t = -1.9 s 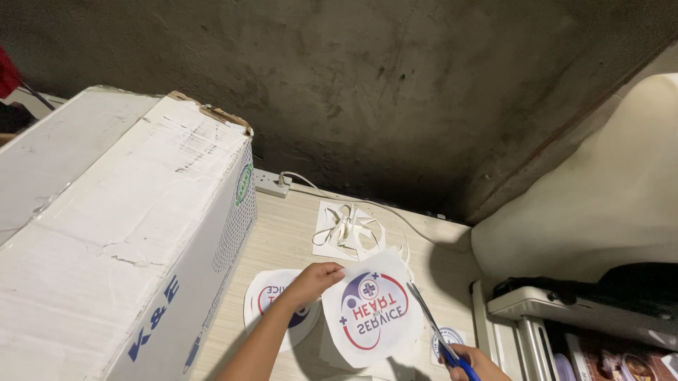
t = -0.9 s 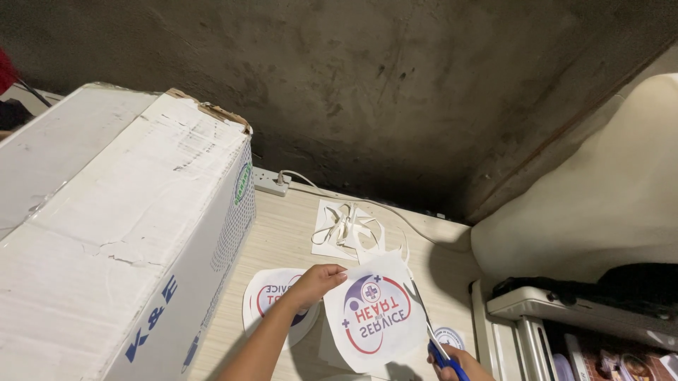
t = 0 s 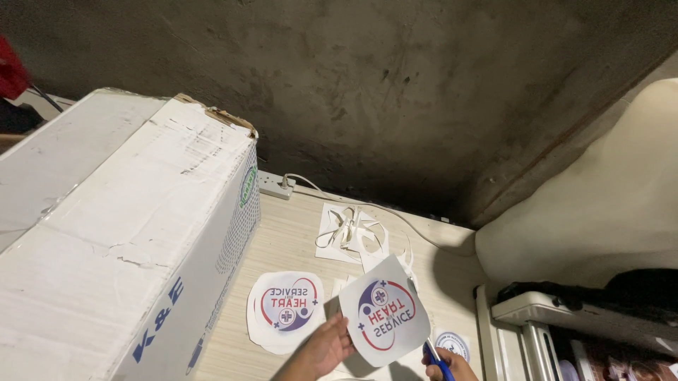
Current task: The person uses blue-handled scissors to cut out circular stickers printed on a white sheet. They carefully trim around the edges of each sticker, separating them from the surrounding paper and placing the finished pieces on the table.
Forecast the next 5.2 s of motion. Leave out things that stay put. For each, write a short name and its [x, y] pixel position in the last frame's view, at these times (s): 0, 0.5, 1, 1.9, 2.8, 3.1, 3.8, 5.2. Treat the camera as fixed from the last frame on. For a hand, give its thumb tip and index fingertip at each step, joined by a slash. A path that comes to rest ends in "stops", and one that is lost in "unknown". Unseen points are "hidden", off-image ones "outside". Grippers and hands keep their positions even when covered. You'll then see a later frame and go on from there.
blue-handled scissors: [429, 344] [428, 337] [427, 333] [427, 316] [425, 313] [424, 310] [430, 321] [425, 324]
white sheet with Service Heart logo: [385, 312] [377, 302] [378, 304] [379, 284] [370, 277] [370, 283] [364, 291] [371, 314]
left hand: [346, 317]/[358, 315] [340, 300]/[341, 300] [341, 297]/[342, 301] [348, 263]/[350, 259] [340, 249]/[344, 246] [344, 252]/[347, 250] [342, 253]/[346, 252] [357, 270]/[360, 267]
right hand: [427, 360]/[427, 361] [434, 359]/[425, 361] [426, 354]/[421, 356] [431, 337]/[417, 335] [429, 333]/[419, 333] [431, 327]/[422, 331] [435, 343]/[432, 345] [436, 345]/[425, 347]

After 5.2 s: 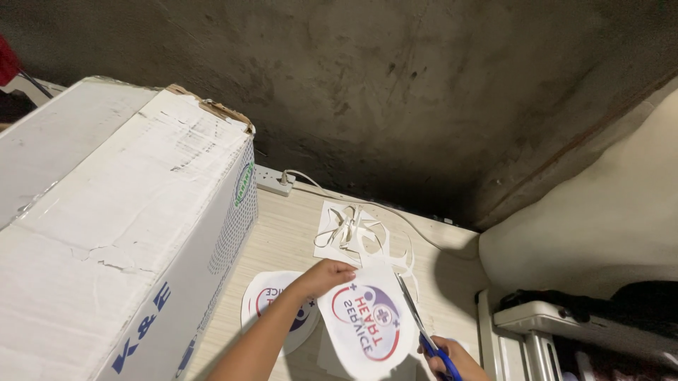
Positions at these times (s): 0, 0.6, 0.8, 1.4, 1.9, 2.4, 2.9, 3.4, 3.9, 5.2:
blue-handled scissors: [422, 331] [419, 333] [418, 332] [417, 329] [413, 334] [412, 335] [412, 340] [414, 342] [417, 346] [411, 349]
white sheet with Service Heart logo: [367, 321] [366, 323] [367, 324] [377, 301] [360, 297] [363, 301] [355, 304] [356, 310] [354, 312] [358, 308]
left hand: [353, 275]/[357, 272] [354, 277]/[357, 274] [354, 279]/[358, 276] [350, 304]/[360, 305] [333, 296]/[330, 305] [334, 292]/[332, 297] [326, 289]/[320, 300] [332, 289]/[331, 295] [333, 289]/[333, 292] [334, 319]/[339, 316]
right hand: [433, 354]/[422, 354] [434, 357]/[418, 355] [426, 355]/[418, 356] [410, 348]/[411, 347] [409, 353]/[409, 355] [409, 356]/[405, 357] [413, 366]/[415, 366] [421, 361]/[413, 364] [425, 370]/[419, 372] [411, 371]/[409, 369]

